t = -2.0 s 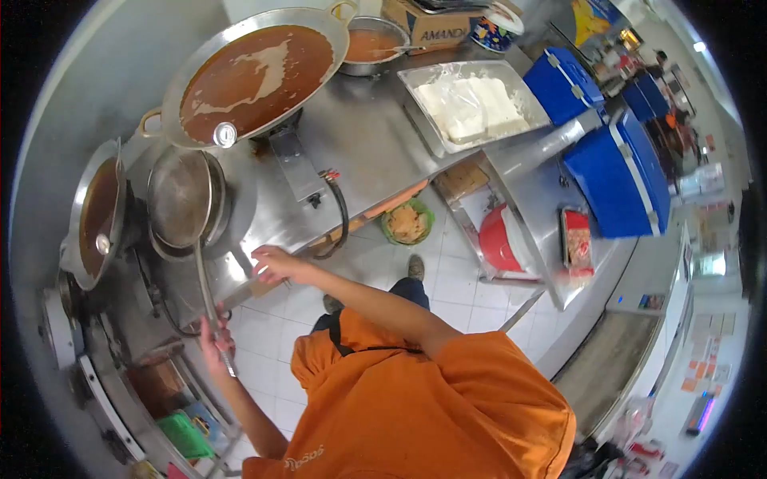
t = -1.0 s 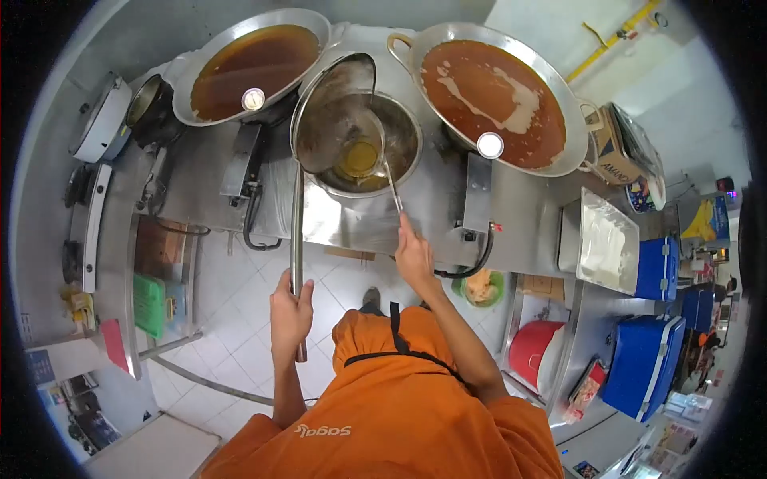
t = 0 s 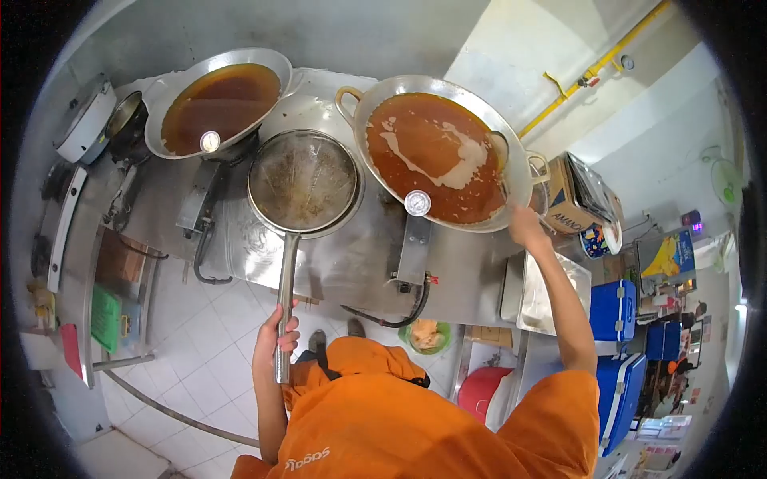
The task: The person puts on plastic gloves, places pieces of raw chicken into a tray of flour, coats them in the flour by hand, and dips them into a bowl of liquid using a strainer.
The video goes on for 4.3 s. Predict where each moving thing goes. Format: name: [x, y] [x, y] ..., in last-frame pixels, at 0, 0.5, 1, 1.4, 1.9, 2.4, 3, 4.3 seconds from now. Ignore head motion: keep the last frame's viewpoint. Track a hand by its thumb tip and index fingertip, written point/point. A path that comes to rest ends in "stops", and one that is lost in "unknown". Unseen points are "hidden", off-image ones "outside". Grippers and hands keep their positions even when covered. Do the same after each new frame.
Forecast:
large long-handled mesh strainer: [302, 181] [287, 199] [284, 188] [283, 188] [276, 192] [282, 180] [254, 172] [311, 236]
small mesh skimmer ladle: [499, 156] [427, 135] [462, 111] [520, 170] [438, 193] [371, 143] [311, 136] [314, 258]
left hand: [277, 305]/[295, 302] [287, 330]/[298, 330] [279, 314]/[285, 317] [279, 313]/[284, 323] [280, 314]/[283, 318] [269, 307]/[270, 307] [212, 302]/[213, 292] [283, 329]/[306, 319]
right hand: [514, 216]/[512, 206] [456, 160]/[445, 158] [507, 179]/[496, 170] [546, 232]/[544, 215] [482, 207]/[471, 207] [456, 194]/[444, 192] [394, 254]/[399, 231] [389, 450]/[386, 451]

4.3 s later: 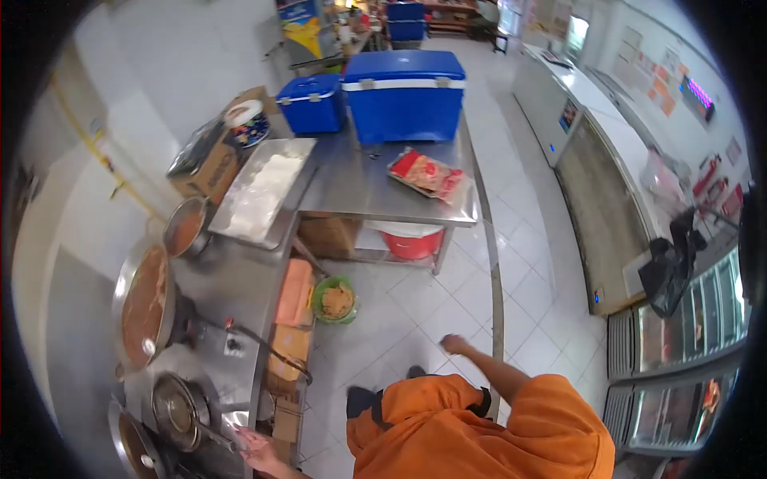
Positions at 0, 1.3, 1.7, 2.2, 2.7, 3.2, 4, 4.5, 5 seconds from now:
large long-handled mesh strainer: [176, 411] hidden hidden hidden hidden hidden [175, 387] stops
clear plastic lid: hidden [497, 223] [487, 230] [478, 238] [499, 238] hidden hidden [403, 50] [401, 70]
left hand: [236, 445]/[236, 428] [473, 152]/[465, 152] [459, 152]/[462, 152] [457, 150]/[462, 149] [464, 155]/[468, 151] [467, 151]/[464, 153] [425, 278]/[422, 284] [472, 395]/[478, 396] [366, 327]/[359, 332]
right hand: [438, 346]/[444, 347] [527, 241]/[526, 246] [505, 235]/[504, 237] [499, 237]/[501, 237] [503, 243]/[506, 249] [497, 168]/[498, 169] [617, 23]/[612, 22] [401, 66]/[392, 74] [390, 67]/[384, 76]

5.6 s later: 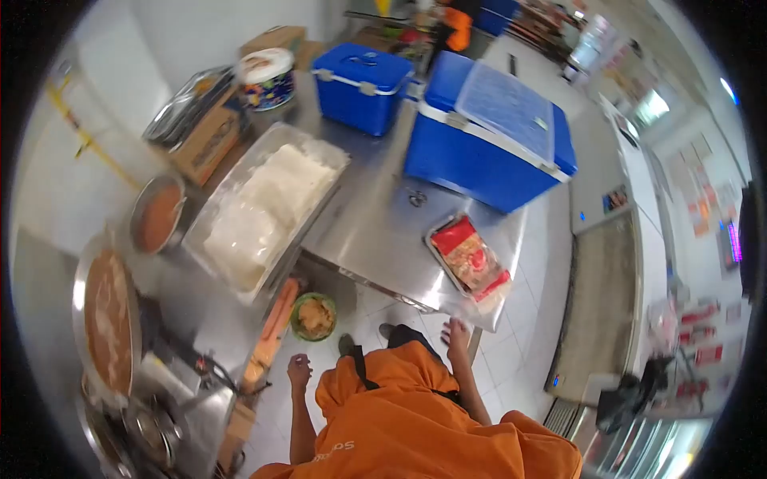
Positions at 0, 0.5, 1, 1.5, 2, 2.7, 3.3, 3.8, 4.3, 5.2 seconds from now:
red and clear bag of raw chicken: [470, 259] [469, 257] [457, 247] [451, 238] stops
small metal tray: [464, 255] [463, 255] [452, 248] [440, 241] stops
left hand: [305, 354]/[303, 354] [314, 344]/[313, 349] [312, 361]/[308, 360] [392, 291]/[389, 287] [478, 306]/[475, 303] [556, 338]/[554, 335] [660, 314]/[659, 313] [656, 305]/[655, 304] [674, 303]/[673, 301] [678, 288]/[676, 288]
right hand: [451, 317]/[450, 318] [469, 290]/[471, 288] [492, 258]/[481, 260] [486, 340]/[483, 339] [426, 426]/[421, 426] [549, 413]/[546, 410] [607, 378]/[605, 376] [645, 336]/[644, 334] [663, 333]/[661, 332] [678, 316]/[678, 314]

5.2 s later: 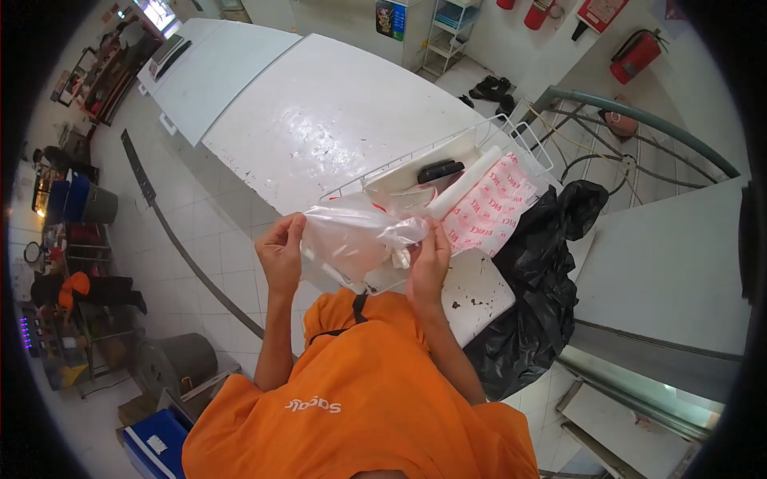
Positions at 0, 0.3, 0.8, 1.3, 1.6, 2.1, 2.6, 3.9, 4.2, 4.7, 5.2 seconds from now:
left hand: [301, 220]/[305, 218] [301, 219]/[308, 221] [254, 221]/[268, 210] [258, 260]/[261, 251] [266, 296]/[273, 289] [261, 375]/[268, 373] [289, 441]/[286, 431] outside outside outside outside
right hand: [420, 223]/[415, 216] [439, 216]/[441, 207] [427, 224]/[430, 218] [361, 241]/[363, 235] [302, 282]/[295, 265] [276, 351]/[272, 344] [284, 433]/[274, 425] outside outside outside outside

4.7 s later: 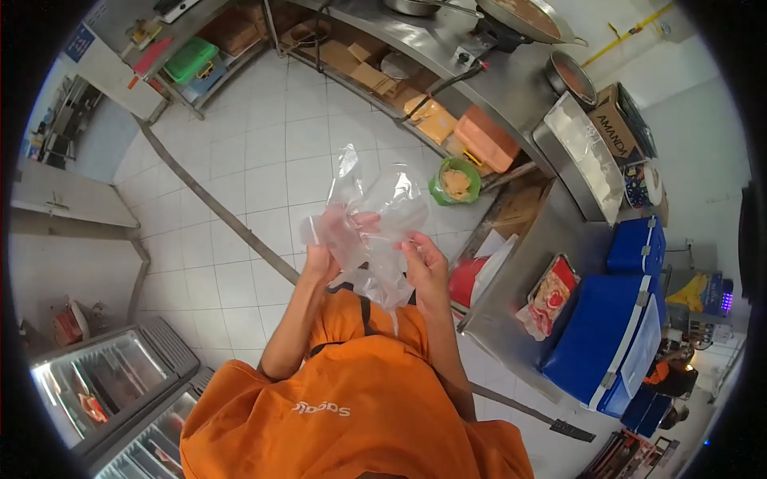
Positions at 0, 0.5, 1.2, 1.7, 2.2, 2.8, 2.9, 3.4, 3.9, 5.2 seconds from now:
left hand: [330, 213]/[356, 207] [343, 162]/[328, 141] [416, 211]/[413, 202] [415, 220]/[408, 221] [393, 208]/[391, 210] [395, 233]/[397, 226] [396, 227]/[398, 223] [386, 209]/[399, 212] [367, 193]/[394, 198] [378, 192]/[376, 197]
right hand: [408, 240]/[403, 236] [427, 216]/[428, 215] [433, 220]/[437, 218] [431, 222]/[435, 226] [426, 228]/[432, 226] [417, 228]/[422, 203] [410, 234]/[416, 206] [399, 234]/[409, 225] [386, 234]/[390, 233] [407, 214]/[409, 206]

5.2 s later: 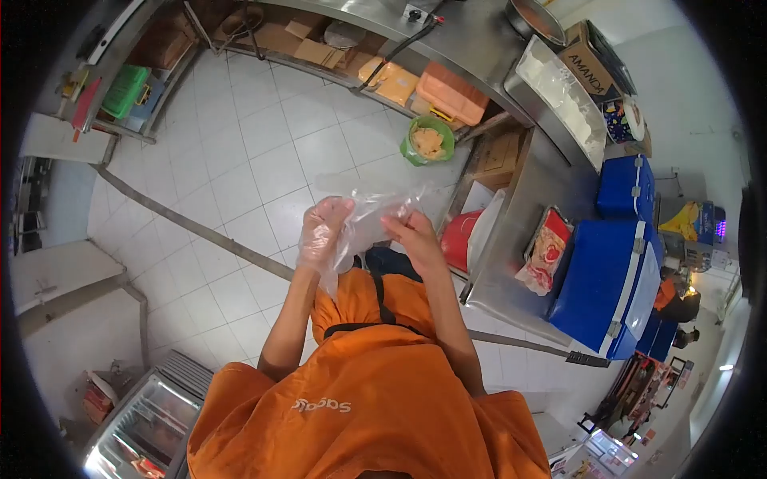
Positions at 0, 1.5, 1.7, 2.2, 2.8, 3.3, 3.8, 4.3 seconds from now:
red and clear bag of raw chicken: [545, 251] [545, 251] [545, 251] [545, 251] [545, 251] [545, 251] [567, 239] [552, 235]
left hand: [352, 205]/[352, 209] [494, 248]/[498, 243] [481, 252]/[494, 251] [463, 208]/[476, 197] [478, 235]/[481, 235] [491, 151]/[489, 149] [581, 230]/[591, 226] [574, 225]/[569, 220]
right hand: [388, 217]/[389, 204] [453, 253]/[456, 238] [440, 240]/[449, 210] [475, 188]/[457, 172] [529, 191]/[499, 153] [555, 265]/[566, 278] [577, 255]/[565, 262] [539, 261]/[539, 260]

